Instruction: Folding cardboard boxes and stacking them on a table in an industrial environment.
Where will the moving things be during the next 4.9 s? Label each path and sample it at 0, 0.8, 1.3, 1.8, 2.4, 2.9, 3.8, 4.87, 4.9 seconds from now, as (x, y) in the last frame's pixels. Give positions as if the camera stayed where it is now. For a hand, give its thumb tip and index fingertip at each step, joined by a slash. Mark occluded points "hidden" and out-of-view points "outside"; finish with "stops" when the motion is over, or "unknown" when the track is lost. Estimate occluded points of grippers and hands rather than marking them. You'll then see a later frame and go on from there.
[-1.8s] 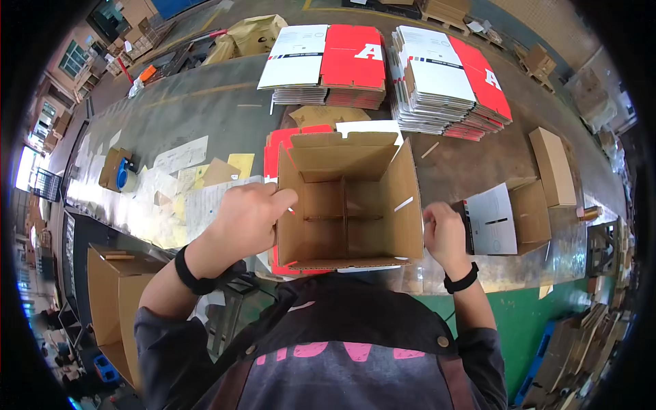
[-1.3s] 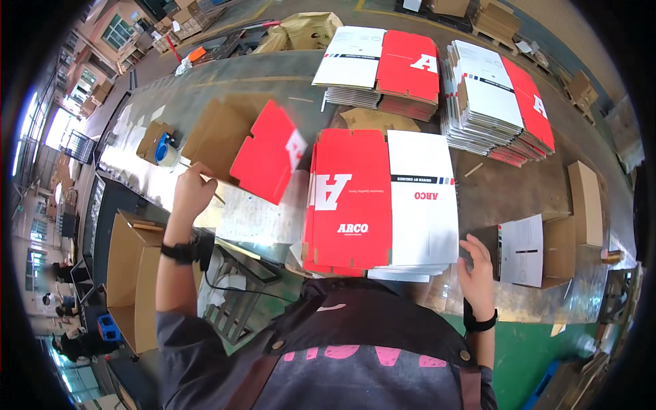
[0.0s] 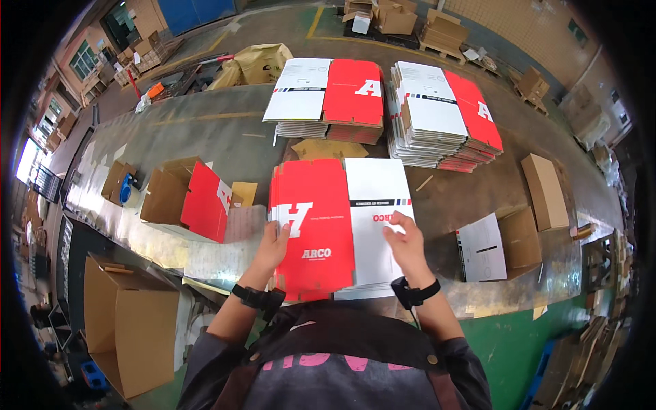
red and white cardboard box: (343, 225) (318, 185) (340, 223) (328, 185) (369, 208) (359, 191) (366, 237) (349, 220) (345, 216)
left hand: (287, 226)/(278, 222) (196, 195)/(229, 179) (260, 270)/(289, 264) (312, 183)/(290, 163) (334, 220)/(307, 199) (278, 215)/(294, 204) (326, 252)/(318, 247) (271, 317)/(312, 250) (276, 327)/(313, 256)
right hand: (384, 228)/(392, 220) (407, 187)/(460, 146) (452, 226)/(437, 201) (404, 214)/(404, 198) (449, 201)/(449, 189) (341, 266)/(323, 249) (365, 307)/(338, 257) (377, 263)/(379, 239) (395, 249)/(394, 223)

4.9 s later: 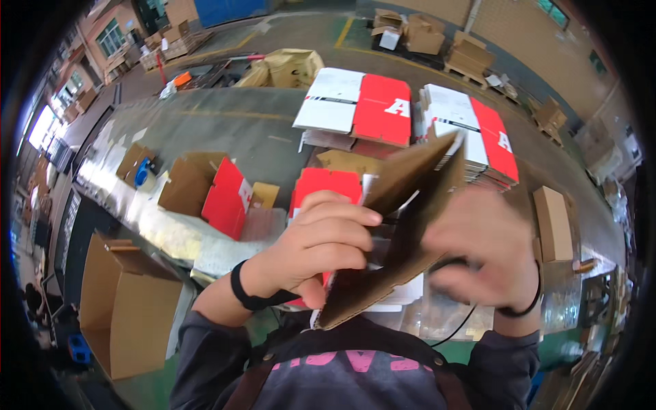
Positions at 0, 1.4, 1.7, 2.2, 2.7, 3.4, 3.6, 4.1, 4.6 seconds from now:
red and white cardboard box: (395, 231) (378, 248) (372, 266) (384, 239) (381, 253) (378, 241) (384, 230) (383, 229) (371, 223)
left hand: (322, 326)/(357, 263) (374, 307)/(404, 291) (376, 309)/(396, 303) (352, 336)/(374, 301) (352, 251)/(339, 228) (319, 241)/(300, 195) (323, 222)/(350, 196) (323, 217)/(328, 216) (298, 214)/(324, 172)
right hand: (437, 265)/(437, 243) (392, 203)/(383, 167) (383, 257)/(375, 210) (440, 331)/(429, 292) (426, 265)/(432, 252) (430, 259)/(434, 233) (444, 255)/(429, 239) (442, 254)/(431, 246) (434, 273)/(439, 240)

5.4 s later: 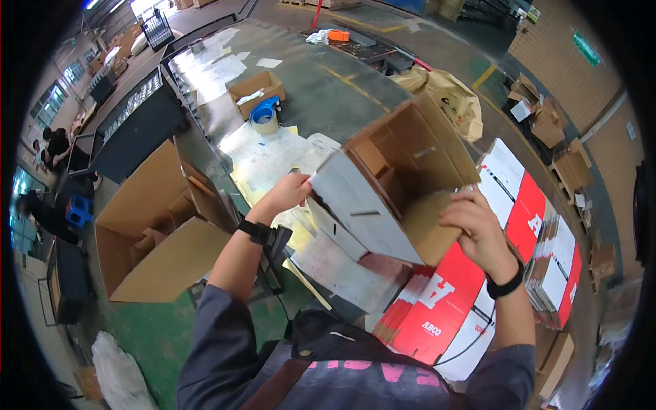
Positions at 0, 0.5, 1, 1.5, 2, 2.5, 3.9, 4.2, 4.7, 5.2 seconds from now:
red and white cardboard box: (395, 184) (378, 183) stops
red and white cardboard box: (451, 313) (451, 313) (443, 304) (504, 320) (531, 346) (504, 354) (517, 364) (494, 357) (486, 353) (480, 349)
left hand: (315, 181)/(312, 191) (286, 171)/(294, 189) (427, 279)/(406, 263) (491, 277)/(495, 281) (530, 343)/(512, 341) (506, 341)/(516, 333) (495, 395)/(507, 372) (475, 374)/(479, 359) (464, 381)/(488, 365) (451, 384)/(466, 379)
right hand: (463, 230)/(447, 223) (456, 225)/(448, 191) (484, 318)/(488, 309) (554, 336)/(574, 327) (544, 386)/(546, 367) (533, 373)/(535, 364) (538, 355)/(536, 359) (476, 399)/(488, 393) (464, 382)/(490, 359) (505, 331)/(526, 305)

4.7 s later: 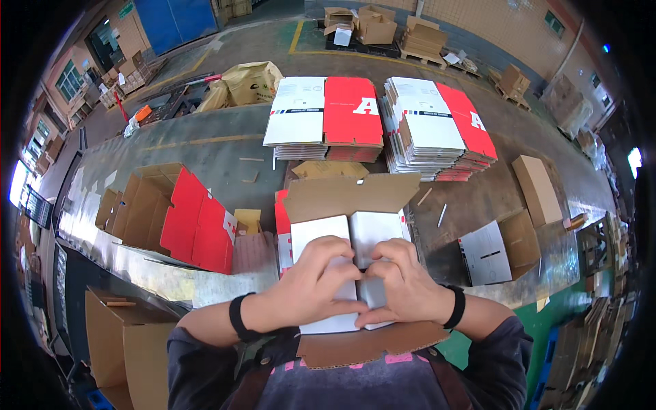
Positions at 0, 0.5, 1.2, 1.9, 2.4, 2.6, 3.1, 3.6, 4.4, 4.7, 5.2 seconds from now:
red and white cardboard box: (356, 269) (339, 271) (329, 259) (347, 269) (360, 246) (346, 263) (346, 259) (359, 260) (106, 147) (123, 191) (133, 207)
left hand: (362, 314)/(364, 281) (355, 324)/(376, 307) (305, 361)/(339, 332) (316, 268)/(298, 238) (304, 309)/(294, 264) (290, 300)/(277, 259) (280, 278)/(285, 272) (271, 272)/(286, 254) (124, 234)/(115, 236) (128, 246)/(138, 239) (131, 281)/(142, 274)
right hand: (360, 315)/(362, 273) (347, 233)/(333, 191) (422, 334)/(382, 314) (394, 261)/(395, 256) (407, 285)/(414, 251) (407, 274)/(410, 240) (412, 246)/(401, 241) (427, 252)/(425, 237) (183, 158)/(150, 167) (148, 195)/(132, 209) (191, 191)/(156, 168)

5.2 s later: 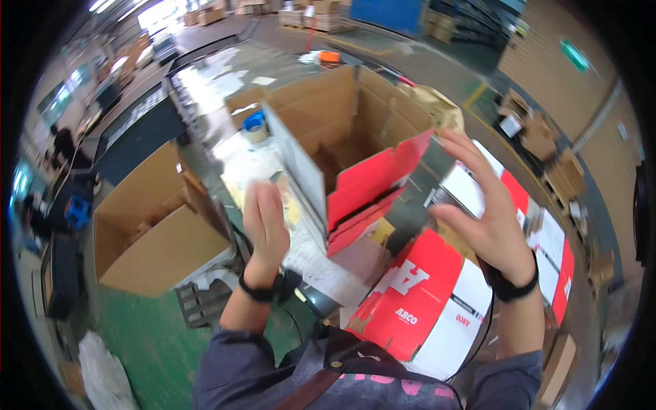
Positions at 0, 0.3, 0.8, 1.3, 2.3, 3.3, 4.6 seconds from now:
red and white cardboard box: (425, 302) (430, 305) (489, 284) (528, 295) (499, 351) (489, 342) (472, 325)
left hand: (264, 192)/(279, 195) (400, 277)/(391, 257) (403, 224)/(439, 241) (473, 314)/(475, 289) (474, 308)/(485, 301) (464, 344)/(466, 327) (450, 368)/(460, 346)
right hand: (441, 198)/(439, 154) (469, 334)/(470, 339) (516, 320)/(555, 314) (530, 305)/(535, 285) (497, 355)/(505, 345) (489, 404)/(497, 374) (482, 383)/(483, 358)

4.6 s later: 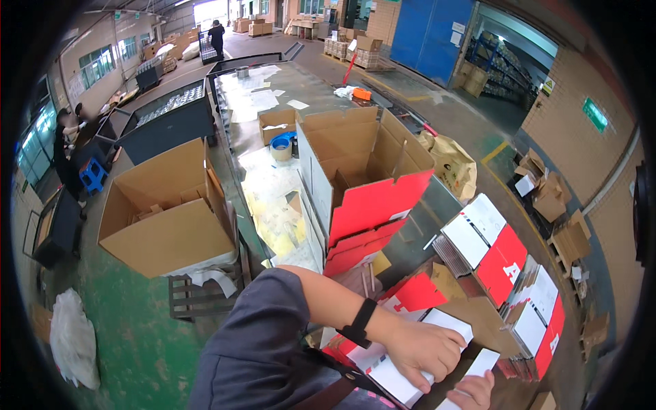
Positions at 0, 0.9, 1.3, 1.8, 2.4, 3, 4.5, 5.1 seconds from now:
red and white cardboard box: (446, 359) (416, 364) (422, 363) (415, 381) (391, 369) (393, 353) (528, 214) (409, 135)
left hand: (418, 395)/(431, 376) outside/(428, 404) (405, 409)/(421, 405) (419, 382)/(422, 378) (417, 352)/(420, 322) (379, 341)/(400, 313) (309, 155)/(311, 136) (324, 164)/(319, 159)
right hand: outside/(452, 392) (469, 369)/(483, 340) (443, 364)/(463, 338) outside/(451, 405) (446, 394)/(444, 397) (434, 400)/(451, 386) (558, 338)/(573, 320) (475, 167)/(473, 158)

